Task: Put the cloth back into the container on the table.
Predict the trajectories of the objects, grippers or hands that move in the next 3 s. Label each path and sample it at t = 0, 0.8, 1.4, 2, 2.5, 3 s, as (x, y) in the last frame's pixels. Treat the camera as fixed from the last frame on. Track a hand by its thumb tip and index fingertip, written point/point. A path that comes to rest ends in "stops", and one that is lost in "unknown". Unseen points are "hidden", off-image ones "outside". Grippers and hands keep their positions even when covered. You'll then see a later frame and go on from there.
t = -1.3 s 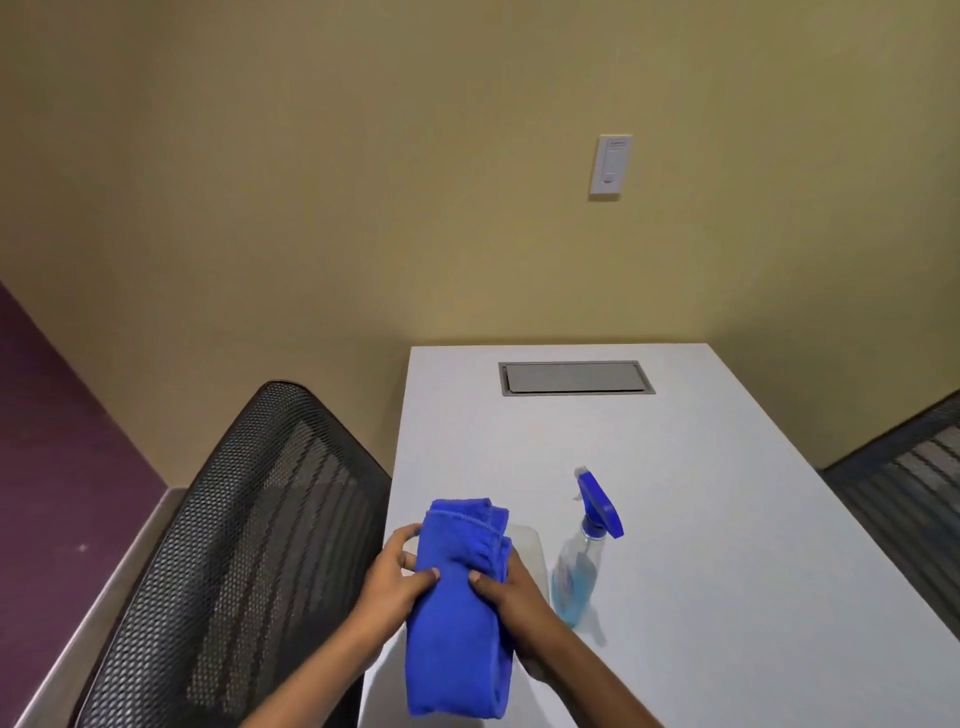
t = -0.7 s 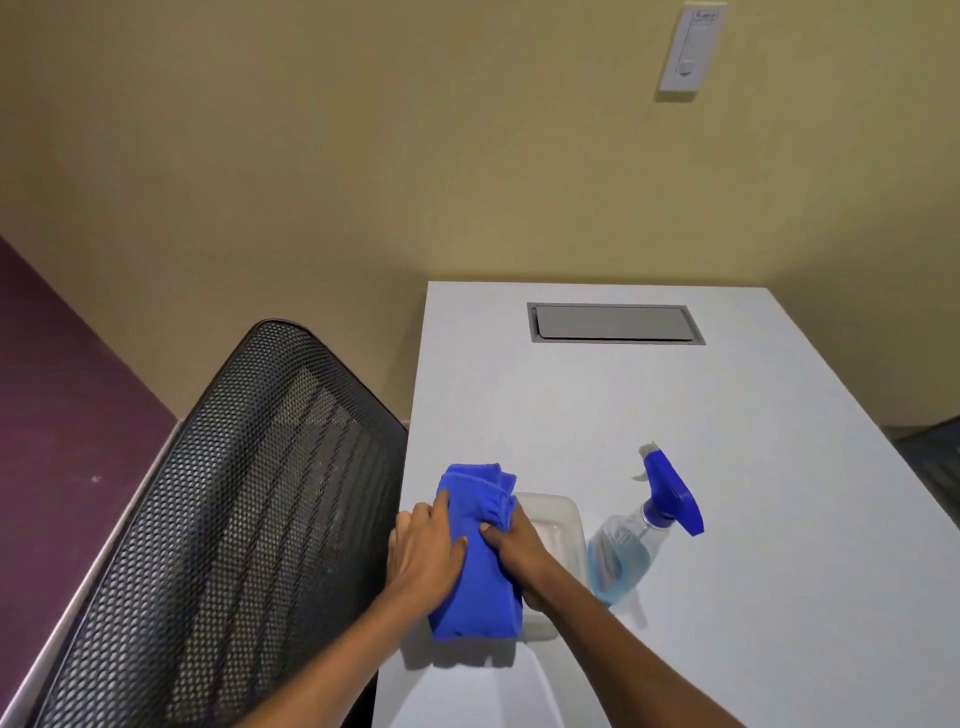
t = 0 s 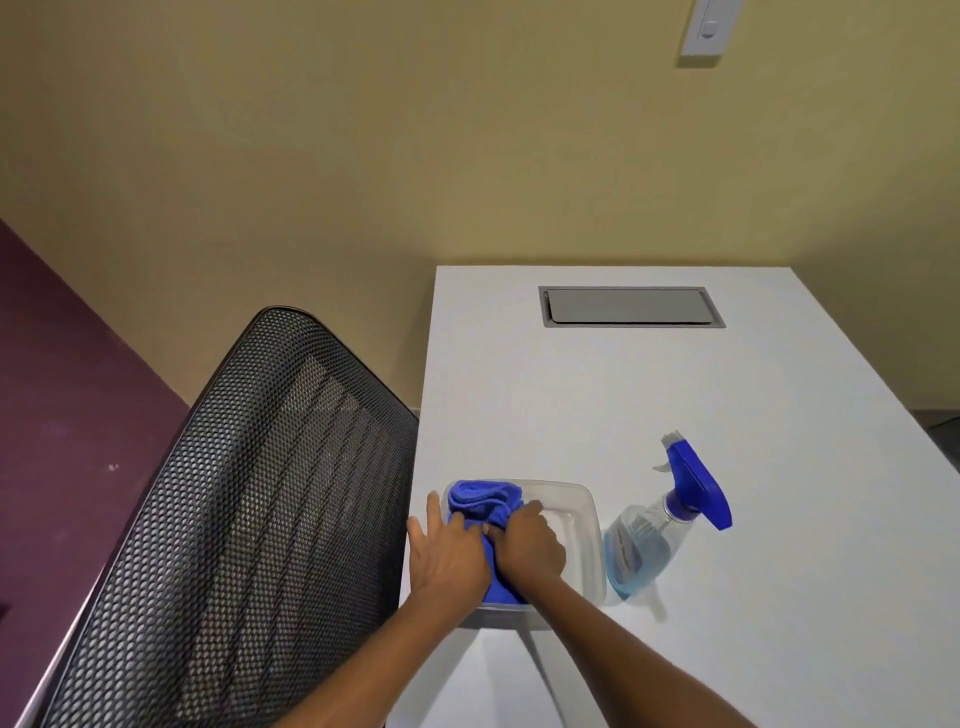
clear spray bottle with blue trigger head: (657, 530) (657, 530) (657, 530) (666, 513) (618, 510) (583, 520)
left hand: (475, 541)/(473, 538) (474, 542)/(469, 507) (529, 569)/(493, 513) (515, 569)/(479, 512) stops
right hand: (489, 519)/(516, 520) (488, 555)/(487, 523) (623, 556)/(702, 532) (636, 515)/(660, 507) (590, 510)/(617, 498) (559, 532)/(587, 514)

